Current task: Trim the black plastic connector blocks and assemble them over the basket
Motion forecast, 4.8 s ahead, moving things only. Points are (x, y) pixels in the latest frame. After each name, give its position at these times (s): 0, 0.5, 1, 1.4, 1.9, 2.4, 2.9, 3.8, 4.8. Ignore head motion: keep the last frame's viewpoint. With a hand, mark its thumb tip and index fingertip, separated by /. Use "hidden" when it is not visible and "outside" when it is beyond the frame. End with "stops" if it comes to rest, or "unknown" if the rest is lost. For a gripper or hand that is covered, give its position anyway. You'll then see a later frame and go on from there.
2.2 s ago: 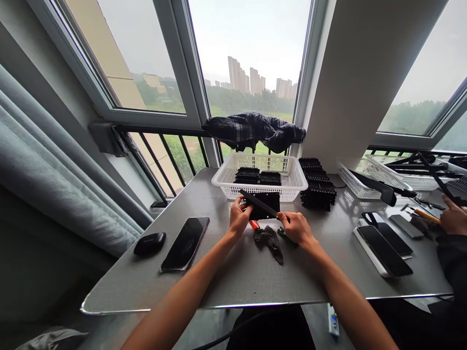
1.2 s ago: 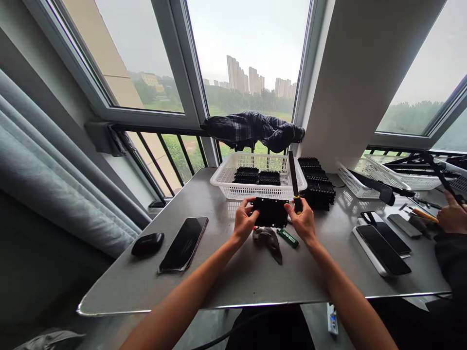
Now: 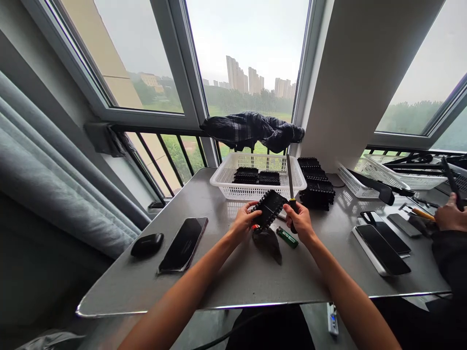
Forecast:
black plastic connector block: (269, 209) (262, 210) (259, 207) (256, 207) (254, 207) stops
flat metal file with black and yellow handle: (291, 191) (287, 192) (260, 212) (263, 210) (269, 207) (274, 204) (264, 208) (265, 207) (273, 205)
left hand: (264, 211)/(259, 203) (265, 209)/(261, 201) (259, 208)/(255, 204) (258, 206)/(253, 201) (255, 205)/(251, 200) (253, 204)/(249, 199) (255, 206)/(251, 202) (254, 205)/(250, 200) (253, 204)/(248, 199)
right hand: (285, 205)/(288, 210) (292, 202)/(285, 211) (269, 220)/(273, 233) (270, 218)/(276, 233) (275, 214)/(280, 227) (277, 212)/(281, 226) (270, 217)/(277, 233) (272, 215)/(278, 230) (276, 212)/(279, 226)

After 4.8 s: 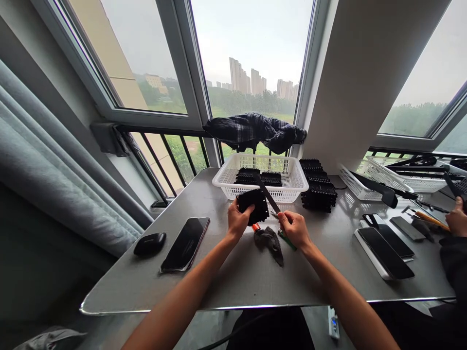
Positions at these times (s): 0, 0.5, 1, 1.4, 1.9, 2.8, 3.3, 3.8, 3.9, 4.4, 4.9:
black plastic connector block: (253, 206) (253, 206) (252, 205) (258, 209) (266, 210) (261, 206) (262, 207) (262, 207) (261, 207) stops
flat metal file with black and yellow handle: (275, 206) (264, 211) (274, 203) (273, 203) (289, 194) (288, 193) (271, 212) (272, 211) (275, 208) (282, 205) (285, 201)
right hand: (278, 214)/(281, 227) (271, 219)/(278, 235) (279, 214)/(281, 226) (270, 222)/(274, 224) (283, 209)/(285, 212) (292, 205)/(290, 209) (279, 214)/(282, 221) (282, 211)/(285, 220) (284, 209)/(287, 219) (289, 206)/(292, 217) (292, 205)/(293, 215)

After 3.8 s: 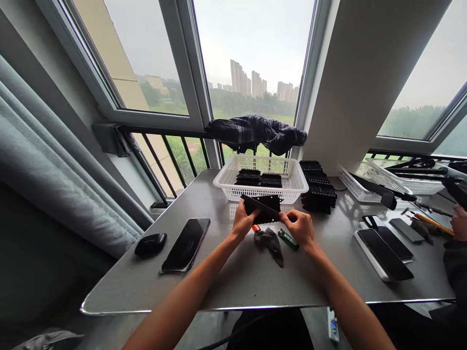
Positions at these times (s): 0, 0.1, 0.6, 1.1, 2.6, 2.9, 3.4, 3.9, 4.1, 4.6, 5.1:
black plastic connector block: (263, 208) (262, 208) (261, 208) (259, 206) (271, 216) (269, 215) (265, 217) (265, 207) (269, 210) (268, 216) (262, 212)
flat metal file with black and yellow handle: (272, 212) (275, 209) (282, 206) (286, 203) (292, 195) (295, 193) (286, 196) (290, 197) (297, 195) (296, 195) (279, 206)
left hand: (261, 208)/(254, 199) (261, 208)/(253, 199) (259, 207)/(252, 199) (258, 206)/(251, 198) (268, 215)/(262, 207) (266, 214)/(261, 205) (266, 209)/(257, 201) (256, 201)/(255, 201) (264, 208)/(259, 204) (268, 212)/(262, 205) (262, 208)/(252, 202)
right hand: (283, 212)/(286, 221) (284, 211)/(287, 221) (290, 207)/(292, 218) (292, 206)/(293, 217) (279, 213)/(292, 204) (285, 209)/(293, 204) (283, 211)/(285, 213) (283, 211)/(284, 210) (290, 205)/(292, 212) (302, 202)/(291, 209) (282, 213)/(282, 223)

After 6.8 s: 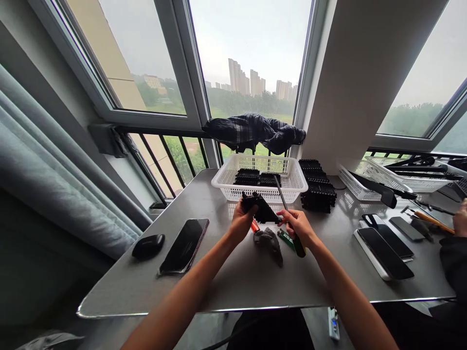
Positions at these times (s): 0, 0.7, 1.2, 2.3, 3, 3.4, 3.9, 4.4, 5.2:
black plastic connector block: (260, 208) (266, 215) (272, 207) (265, 202) (264, 201) (260, 200) (254, 201) (254, 200) (274, 206)
flat metal file with black and yellow handle: (285, 207) (285, 213) (297, 205) (282, 218) (284, 219) (285, 217) (290, 215) (291, 210) (297, 205)
left hand: (258, 206)/(253, 200) (263, 211)/(254, 203) (253, 200)/(261, 202) (251, 200)/(256, 200) (257, 204)/(255, 204) (255, 202)/(254, 200) (249, 199)/(248, 194) (249, 199)/(246, 194) (266, 213)/(259, 206)
right hand: (281, 211)/(277, 216) (278, 221)/(274, 216) (283, 211)/(290, 204) (279, 217)/(287, 229) (280, 217)/(286, 229) (282, 214)/(287, 225) (287, 211)/(291, 223) (288, 208)/(293, 222) (287, 207)/(291, 213)

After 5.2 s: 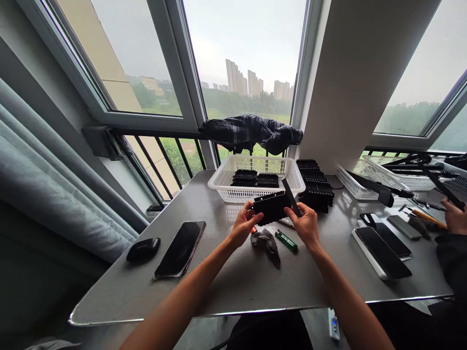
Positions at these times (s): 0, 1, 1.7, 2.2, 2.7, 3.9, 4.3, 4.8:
black plastic connector block: (271, 207) (268, 205) (256, 213) stops
flat metal file with black and yellow handle: (295, 206) (285, 217) (285, 212) (285, 222) (286, 221) (289, 216) (293, 217) (288, 214)
left hand: (263, 214)/(256, 208) (273, 224)/(273, 218) (259, 214)/(236, 201) (256, 216)/(239, 205) stops
right hand: (285, 208)/(288, 214) (275, 219)/(270, 213) (283, 210)/(280, 218) (275, 220)/(288, 228) (277, 218)/(288, 227) (283, 216)/(294, 225) (286, 214)/(297, 223) (283, 214)/(290, 223)

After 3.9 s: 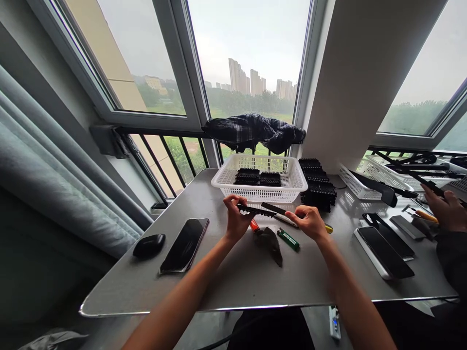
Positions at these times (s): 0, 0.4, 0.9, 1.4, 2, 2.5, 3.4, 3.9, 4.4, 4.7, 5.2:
black plastic connector block: (257, 211) (255, 210) (258, 212) (267, 219) (266, 221) (273, 204) (263, 207) (266, 212) (266, 212) (266, 212) (262, 208)
flat metal file with black and yellow handle: (291, 215) (296, 216) (291, 213) (288, 213) (288, 213) (302, 208) (295, 203) (292, 219) (292, 219) (292, 219) (299, 216)
left hand: (257, 210)/(239, 202) (257, 210)/(238, 201) (260, 212)/(241, 203) (269, 219)/(253, 210) (261, 218)/(254, 216) (271, 217)/(257, 191) (262, 212)/(254, 204) (265, 214)/(260, 211) (265, 213)/(259, 211) (266, 214)/(260, 212) (261, 213)/(254, 208)
right hand: (286, 214)/(296, 224) (288, 213)/(300, 222) (285, 212)/(293, 221) (277, 218)/(283, 219) (280, 214)/(283, 214) (287, 209)/(290, 203) (295, 202)/(294, 214) (282, 215)/(294, 228) (284, 215)/(295, 228) (284, 215)/(295, 228) (291, 213)/(301, 225)

